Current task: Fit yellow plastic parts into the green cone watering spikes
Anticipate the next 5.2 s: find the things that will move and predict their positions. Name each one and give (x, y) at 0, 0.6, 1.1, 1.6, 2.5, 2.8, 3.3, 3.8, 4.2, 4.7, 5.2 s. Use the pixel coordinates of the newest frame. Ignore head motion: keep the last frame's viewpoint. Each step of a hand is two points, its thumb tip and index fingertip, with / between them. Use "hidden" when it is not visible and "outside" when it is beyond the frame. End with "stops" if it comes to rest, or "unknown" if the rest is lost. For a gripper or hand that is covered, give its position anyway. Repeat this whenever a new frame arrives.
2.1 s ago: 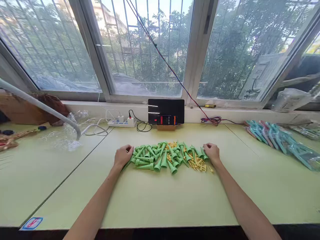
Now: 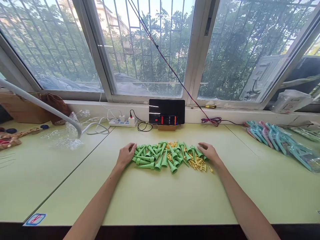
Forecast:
green cone watering spike: (173, 153) (173, 153) (173, 153) (175, 152) (155, 165) (158, 157) (167, 154) (165, 156) (164, 156) (164, 156) (159, 148)
left hand: (136, 145)/(137, 147) (136, 143)/(138, 146) (137, 144)/(138, 147) (136, 143)/(136, 149) (139, 143)/(139, 146) (138, 144)/(140, 147) (159, 155)/(164, 155) (168, 160)/(165, 164) (167, 159)/(162, 165) (166, 155)/(162, 162) (161, 151)/(161, 158)
right hand: (198, 147)/(198, 145) (176, 156)/(174, 151) (172, 157)/(172, 152) (175, 155)/(173, 151) (162, 173)/(162, 167) (167, 166)/(166, 162) (172, 162)/(172, 156) (169, 168)/(168, 162) (168, 168)/(167, 162) (169, 166)/(168, 160) (176, 146)/(174, 145)

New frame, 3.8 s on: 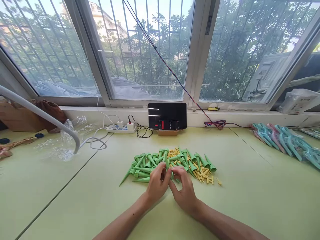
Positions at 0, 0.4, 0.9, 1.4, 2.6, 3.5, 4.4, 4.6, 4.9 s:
green cone watering spike: (167, 163) (166, 164) (166, 165) (160, 155) (164, 157) (164, 157) (162, 156) (164, 157) (164, 158)
small yellow plastic valve: hidden hidden hidden hidden hidden (175, 152) (176, 159) (175, 167) (171, 170)
left hand: (171, 170)/(167, 174) (170, 168)/(165, 175) (168, 164)/(164, 172) (163, 161)/(163, 168) (165, 164)/(167, 170) (164, 163)/(167, 169) (164, 162)/(166, 167) (166, 164)/(167, 167) (167, 163)/(166, 168)
right hand: (172, 180)/(171, 173) (171, 180)/(170, 173) (172, 177)/(170, 170) (179, 153)/(176, 152) (174, 154)/(172, 154) (175, 151)/(175, 152) (179, 160)/(176, 158) (178, 172)/(173, 172) (174, 174)/(170, 175)

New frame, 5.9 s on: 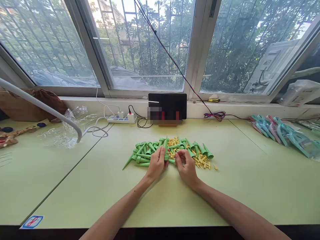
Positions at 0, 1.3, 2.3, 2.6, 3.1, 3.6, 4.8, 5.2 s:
left hand: (166, 147)/(169, 153) (168, 150)/(169, 155) (170, 153)/(170, 153) stops
right hand: (176, 155)/(176, 156) (174, 160)/(173, 157) (175, 158)/(174, 154) (174, 159)/(174, 154) (174, 159)/(173, 153) (174, 158)/(171, 154) (174, 158)/(174, 167) (174, 158)/(172, 163)

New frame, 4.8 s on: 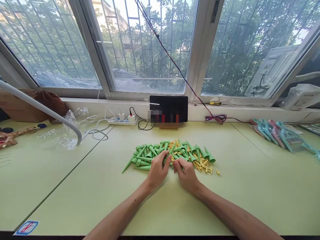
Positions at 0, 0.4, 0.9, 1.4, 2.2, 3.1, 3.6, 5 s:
right hand: (175, 161)/(175, 171) (175, 161)/(173, 167) (172, 165)/(172, 162) (175, 162)/(174, 168) (174, 164)/(171, 160) (173, 164)/(171, 161) (175, 163)/(172, 165) (172, 166)/(172, 166)

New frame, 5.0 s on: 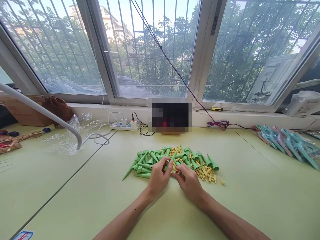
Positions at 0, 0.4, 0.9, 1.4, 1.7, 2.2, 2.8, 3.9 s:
left hand: (172, 162)/(172, 164) (173, 164)/(174, 165) (174, 164)/(176, 162) (178, 174)/(179, 159) (179, 175)/(178, 160) (178, 173)/(178, 161) (178, 173)/(177, 162) (178, 172)/(179, 164)
right hand: (174, 173)/(174, 173) (175, 172)/(176, 177) (177, 169)/(177, 177) (179, 167)/(180, 176) stops

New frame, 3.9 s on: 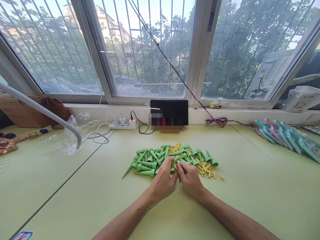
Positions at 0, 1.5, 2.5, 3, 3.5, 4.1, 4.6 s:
left hand: (178, 169)/(178, 161) (177, 168)/(177, 165) (174, 173)/(178, 162) (174, 173)/(179, 165) (174, 176)/(178, 169) (174, 173)/(178, 168) (173, 174)/(178, 166)
right hand: (178, 165)/(180, 175) (176, 163)/(177, 173) (173, 169)/(174, 167) (173, 169)/(175, 169) (171, 171)/(173, 171) stops

